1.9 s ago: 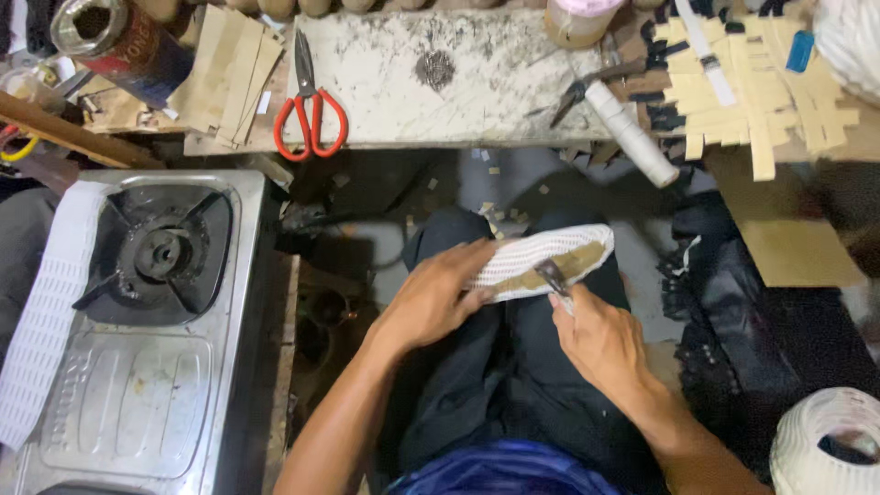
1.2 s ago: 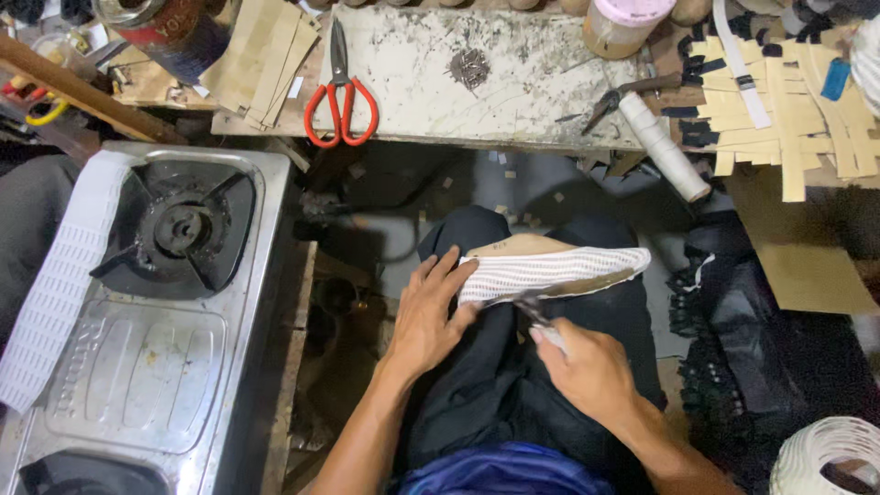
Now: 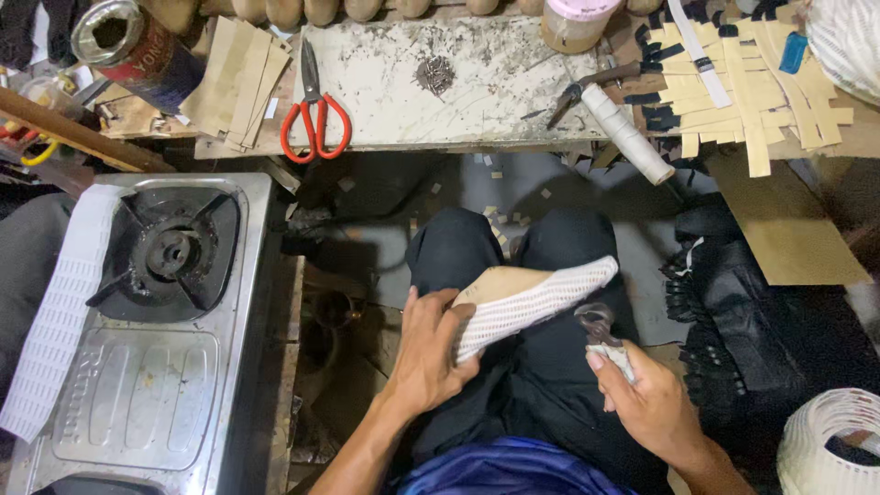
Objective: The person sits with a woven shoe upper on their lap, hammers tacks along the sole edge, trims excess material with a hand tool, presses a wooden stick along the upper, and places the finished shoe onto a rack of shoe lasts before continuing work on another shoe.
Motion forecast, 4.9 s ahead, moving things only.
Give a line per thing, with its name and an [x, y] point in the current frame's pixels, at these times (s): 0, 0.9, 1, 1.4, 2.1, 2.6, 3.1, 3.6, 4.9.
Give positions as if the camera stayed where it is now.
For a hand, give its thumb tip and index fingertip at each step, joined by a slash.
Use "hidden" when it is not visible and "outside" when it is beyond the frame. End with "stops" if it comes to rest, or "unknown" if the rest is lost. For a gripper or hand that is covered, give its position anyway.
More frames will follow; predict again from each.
white woven shoe on a last: [525, 300] [569, 419] [575, 425] [605, 432] [617, 423] [621, 418] [578, 351] [566, 322] [543, 329]
pincers with white-wrapped handles: [605, 344] [626, 380] [629, 381] [658, 390] [669, 387] [666, 383] [622, 322] [691, 170] [599, 321]
left hand: [472, 353]/[471, 302] [556, 464]/[565, 339] [561, 470]/[573, 345] [591, 473]/[610, 349] [601, 463]/[621, 340] [607, 453]/[626, 342] [582, 381]/[585, 299] [575, 350]/[574, 274] [556, 307]/[554, 242]
right hand: [595, 359]/[597, 368] [676, 398]/[624, 348] [679, 404]/[619, 357] [725, 416]/[652, 358] [733, 409]/[676, 357] [746, 403]/[675, 352] [657, 351]/[624, 296] [727, 189]/[697, 150] [601, 329]/[590, 336]

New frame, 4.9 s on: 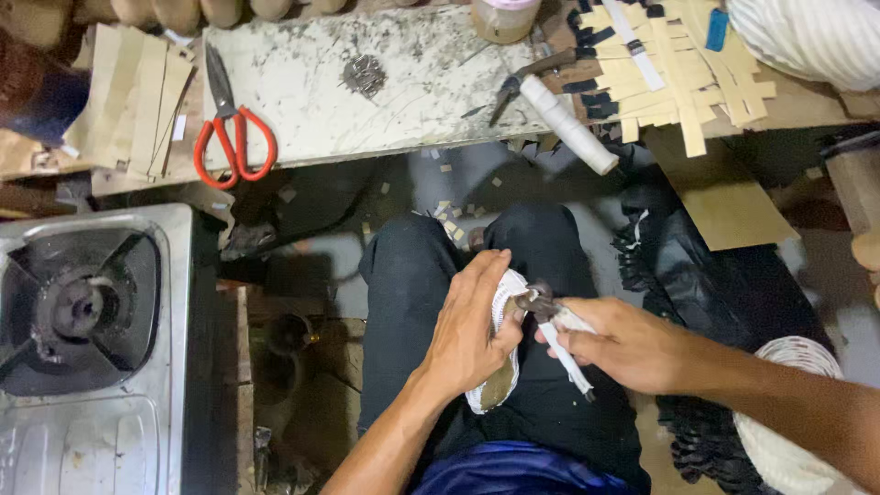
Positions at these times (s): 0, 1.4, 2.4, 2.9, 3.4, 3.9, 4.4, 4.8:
white woven shoe on a last: [500, 344] [500, 333] [484, 351] [471, 359] [464, 355] [460, 348] [490, 343] [502, 359]
pincers with white-wrapped handles: [555, 327] [534, 307] [537, 326] [510, 360] [483, 336] [484, 332] [528, 301] [521, 316]
left hand: [512, 319]/[503, 253] [509, 321]/[498, 255] [494, 342]/[482, 278] [467, 315]/[462, 298] [446, 293]/[446, 286] [433, 292]/[445, 277] [497, 314]/[480, 235] [519, 324]/[501, 245]
right hand: [557, 336]/[548, 343] [564, 343]/[537, 291] [543, 346]/[540, 333] [514, 382]/[509, 366] [490, 356]/[505, 354] [483, 346]/[496, 349] [550, 328]/[525, 285] [566, 334]/[540, 300]

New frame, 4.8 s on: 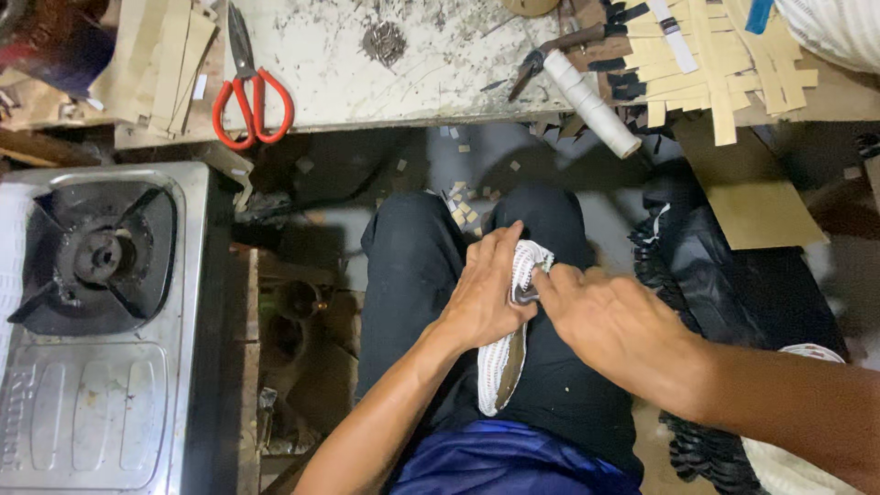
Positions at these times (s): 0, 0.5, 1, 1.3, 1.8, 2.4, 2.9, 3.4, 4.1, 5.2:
white woven shoe on a last: [507, 337] [506, 330] [507, 334] [505, 336] [507, 339] [500, 344] [492, 341] [484, 333] [439, 253] [449, 266]
pincers with white-wrapped handles: [529, 294] [558, 307] [550, 293] [556, 303] [545, 305] [534, 311] [527, 309] [552, 373] [479, 294] [458, 304]
left hand: [527, 304]/[514, 223] [523, 291]/[517, 239] [521, 308]/[528, 242] [523, 291]/[524, 241] [520, 289]/[526, 256] [501, 302]/[518, 260] [479, 253]/[498, 258] [462, 247]/[484, 253] [412, 261]/[407, 229] [424, 299]/[427, 265]
right hand: [574, 315]/[550, 280] [567, 334]/[553, 288] [582, 327]/[552, 268] [559, 331]/[550, 278] [555, 336]/[557, 285] [538, 326]/[551, 329] [529, 333]/[541, 335] [528, 368]/[525, 346] [476, 316]/[488, 333] [473, 334]/[460, 288]

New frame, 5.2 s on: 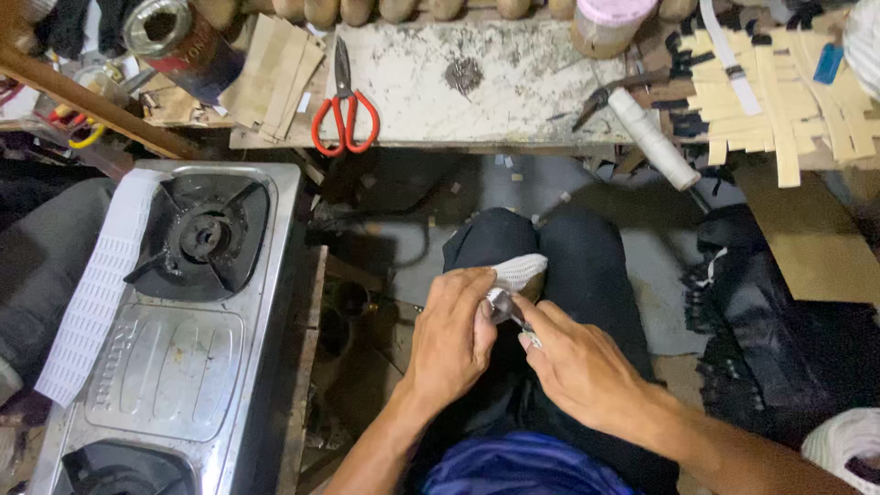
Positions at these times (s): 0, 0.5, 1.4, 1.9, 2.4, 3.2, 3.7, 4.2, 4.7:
white woven shoe on a last: [512, 278] [512, 289] [509, 300] [503, 291] [546, 272] [535, 265] [536, 262] [537, 264] [532, 258]
pincers with white-wrapped handles: [514, 316] [511, 335] [512, 390] [552, 415] [579, 435] stops
hammer with white-wrapped handle: [643, 131] [643, 131] [643, 131] [643, 131] [643, 131] [603, 331] [551, 314] [557, 333] [565, 383]
left hand: [485, 306]/[491, 274] [489, 322]/[498, 287] [482, 348]/[499, 309] [442, 303]/[459, 282] [499, 320]/[500, 265] [493, 310]/[478, 258] [492, 305]/[480, 253] [492, 303]/[478, 249] [492, 294]/[473, 240]
right hand: [525, 348]/[517, 302] [522, 369]/[519, 323] [504, 392]/[494, 396] [561, 431]/[546, 390] [608, 220]/[614, 191] [551, 357]/[545, 320] [518, 327]/[520, 291] [518, 356]/[510, 309] [519, 350]/[519, 328]

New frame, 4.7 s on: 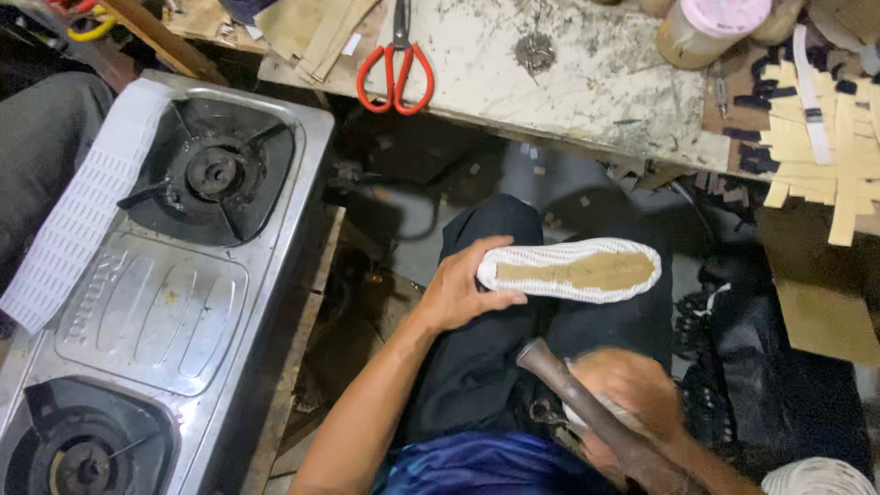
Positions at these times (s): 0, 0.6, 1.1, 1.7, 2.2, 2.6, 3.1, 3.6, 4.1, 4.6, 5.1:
white woven shoe on a last: [569, 271] [567, 272] [560, 278] [561, 284] [569, 315] [592, 361] [602, 392] [615, 414] [605, 431] [590, 412] [595, 411]
hammer with white-wrapped handle: [598, 412] [619, 345] [663, 424] [740, 395] [733, 273] [718, 206] [733, 171] [748, 150] [770, 190] stops
left hand: [520, 299]/[508, 239] [519, 305]/[502, 242] [509, 308]/[492, 250] [508, 314]/[496, 259] [503, 335]/[503, 313] [534, 408]/[553, 346] [552, 466]/[579, 392] [593, 460]/[588, 371] [591, 455]/[589, 378] [568, 416]/[561, 364] [583, 476]/[556, 387]
right hand: [552, 369]/[555, 345] [588, 366]/[581, 339] [615, 396]/[622, 368] [684, 399]/[675, 377] [702, 295]/[716, 277] [686, 222]/[693, 190] [688, 195]/[702, 163] [654, 202]/[666, 177] [635, 319]/[634, 305] [663, 277]/[672, 266] [875, 226]/outside

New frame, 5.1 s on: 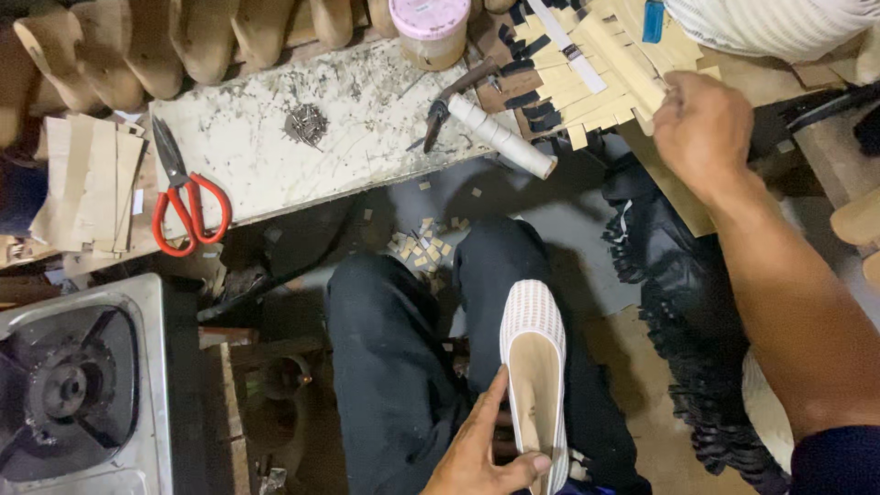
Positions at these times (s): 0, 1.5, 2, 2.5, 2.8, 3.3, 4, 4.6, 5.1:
white woven shoe on a last: [533, 382] [535, 391] [535, 391] [535, 391] [535, 391] [532, 390] [427, 453] [421, 470] outside
white strap with buckle: [568, 48] [499, 359] [522, 370] [520, 391] [514, 387] [521, 391] [446, 465] [474, 470] [469, 417]
long beige strip: [623, 66] [631, 99] hidden hidden hidden hidden hidden hidden hidden
left hand: [539, 455]/[497, 376] [449, 386]/[470, 359] [467, 388]/[477, 397] [481, 404]/[495, 417] [481, 398]/[493, 409] [488, 403]/[491, 414] [420, 449]/[451, 439] [423, 440]/[448, 458] [448, 476]/[457, 491]
right hand: [664, 95]/[661, 75] [567, 355]/[557, 341] [609, 377]/[590, 373] [600, 419]/[592, 422] [592, 418]/[584, 419] [573, 430]/[569, 427] [507, 493]/[503, 483] outside outside/[479, 476]

